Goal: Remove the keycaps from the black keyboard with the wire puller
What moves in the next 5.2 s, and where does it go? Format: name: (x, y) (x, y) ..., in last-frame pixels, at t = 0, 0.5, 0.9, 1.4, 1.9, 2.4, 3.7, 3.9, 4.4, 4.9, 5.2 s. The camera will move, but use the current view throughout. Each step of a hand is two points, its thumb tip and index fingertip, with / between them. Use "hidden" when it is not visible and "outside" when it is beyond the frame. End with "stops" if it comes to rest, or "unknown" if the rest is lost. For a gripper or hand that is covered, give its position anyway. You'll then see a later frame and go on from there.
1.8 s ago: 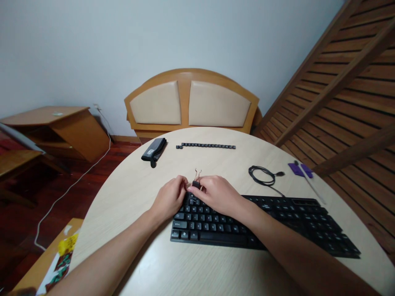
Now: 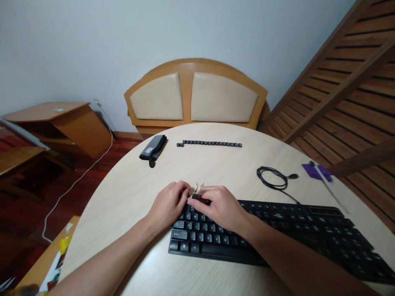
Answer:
wire keycap puller with black grip: (197, 197) (197, 196) (196, 192) (201, 185) (210, 177) (209, 176) (208, 177) (208, 177) (205, 179) (203, 182) (203, 182)
black keycap: hidden hidden hidden hidden (196, 194) (197, 194) (200, 199) (197, 196) (187, 170) hidden hidden
left hand: (187, 190)/(189, 193) (187, 191)/(189, 193) (188, 190)/(190, 194) (188, 189)/(191, 195) (195, 197)/(195, 195) (196, 197)/(199, 193) (198, 200)/(201, 200) (196, 200)/(197, 196) (187, 172)/(188, 165) (187, 146)/(190, 143) (186, 146)/(188, 143)
right hand: (189, 201)/(193, 208) (189, 201)/(191, 206) (190, 197)/(197, 208) (194, 189)/(193, 200) (200, 178)/(197, 188) (200, 179)/(195, 184) (198, 181)/(198, 183) (198, 180)/(199, 183) (196, 183)/(199, 190) stops

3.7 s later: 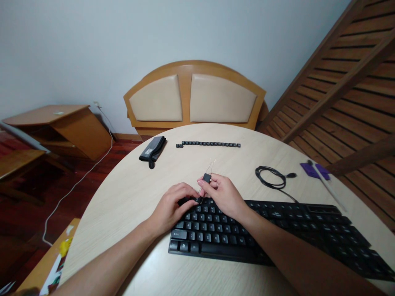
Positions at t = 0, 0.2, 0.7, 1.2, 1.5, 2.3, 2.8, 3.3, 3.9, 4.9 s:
wire keycap puller with black grip: (207, 178) (207, 177) (204, 179) (202, 182) (202, 182) (202, 182) (202, 182) (202, 182) (199, 190) (208, 187)
black keycap: (199, 199) (196, 196) (187, 171) hidden hidden hidden hidden hidden (185, 147) (185, 147)
left hand: (197, 200)/(200, 200) (196, 200)/(197, 196) (187, 172)/(188, 166) (187, 147)/(189, 144) (185, 147)/(187, 144) (185, 147)/(187, 144) (184, 147)/(186, 144) (187, 154)/(190, 149) (197, 193)/(202, 191) (189, 194)/(196, 197)
right hand: (197, 181)/(197, 183) (198, 180)/(198, 183) (196, 183)/(198, 190) (195, 185)/(196, 192) (195, 185)/(196, 191) (195, 186)/(197, 192) (195, 185)/(196, 192) (194, 185)/(197, 193) (194, 195)/(195, 199) (200, 192)/(200, 197)

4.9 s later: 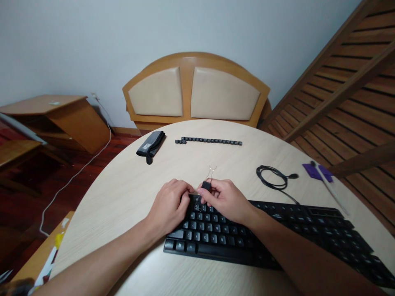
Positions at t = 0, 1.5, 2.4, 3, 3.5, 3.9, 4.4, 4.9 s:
wire keycap puller with black grip: (207, 186) (206, 189) (203, 187) (209, 180) stops
left hand: (187, 193)/(194, 195) (194, 189)/(197, 193) (194, 193)/(197, 196) (198, 202)/(201, 197) (200, 203)/(202, 196) (200, 203)/(207, 196) (201, 203)/(206, 198) (200, 204)/(206, 200)
right hand: (198, 190)/(198, 195) (198, 192)/(203, 199) (197, 192)/(206, 203) (202, 184)/(201, 194) stops

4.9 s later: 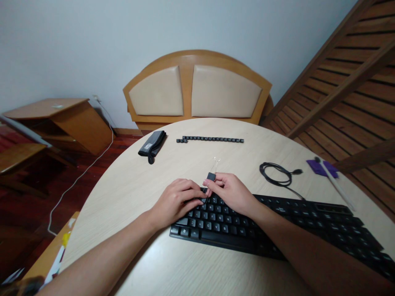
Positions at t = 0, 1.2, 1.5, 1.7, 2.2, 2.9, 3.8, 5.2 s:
black keycap: (204, 191) (192, 178) (191, 176) (191, 175) (194, 148) (190, 141) stops
left hand: (202, 202)/(208, 198) (191, 182)/(194, 175) (190, 179)/(193, 175) (190, 179)/(192, 174) (193, 151)/(195, 148) (189, 143)/(191, 140) (189, 142)/(190, 139) (195, 155)/(198, 148)

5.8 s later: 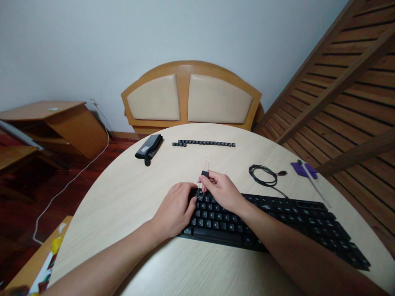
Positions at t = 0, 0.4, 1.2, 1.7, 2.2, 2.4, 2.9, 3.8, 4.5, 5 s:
wire keycap puller with black grip: (205, 174) (205, 174) (204, 177) (207, 179) (205, 179) (204, 181) (200, 187) (200, 183) (205, 177) (206, 175)
right hand: (199, 176)/(199, 185) (200, 177)/(200, 186) (198, 181)/(197, 184) (198, 180)/(197, 185) (197, 181)/(196, 185) (197, 183)/(194, 187) (193, 190)/(190, 191) (195, 185)/(198, 195) (197, 180)/(196, 190) (199, 177)/(198, 190)

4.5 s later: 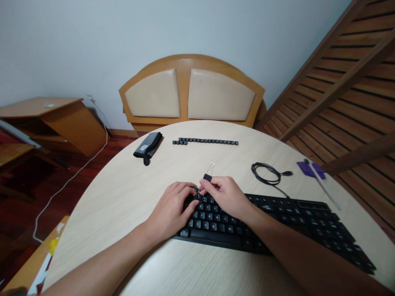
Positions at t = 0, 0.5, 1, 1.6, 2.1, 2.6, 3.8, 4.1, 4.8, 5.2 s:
black keycap: (199, 197) (198, 195) (198, 196) (200, 198) (200, 190) (200, 191) (193, 148) (191, 142) stops
left hand: (197, 200)/(199, 197) (196, 198)/(200, 193) (196, 200)/(198, 193) (198, 201)/(205, 196) (199, 203)/(206, 197) (200, 204)/(206, 201) (192, 150)/(194, 147) (190, 143)/(192, 141) stops

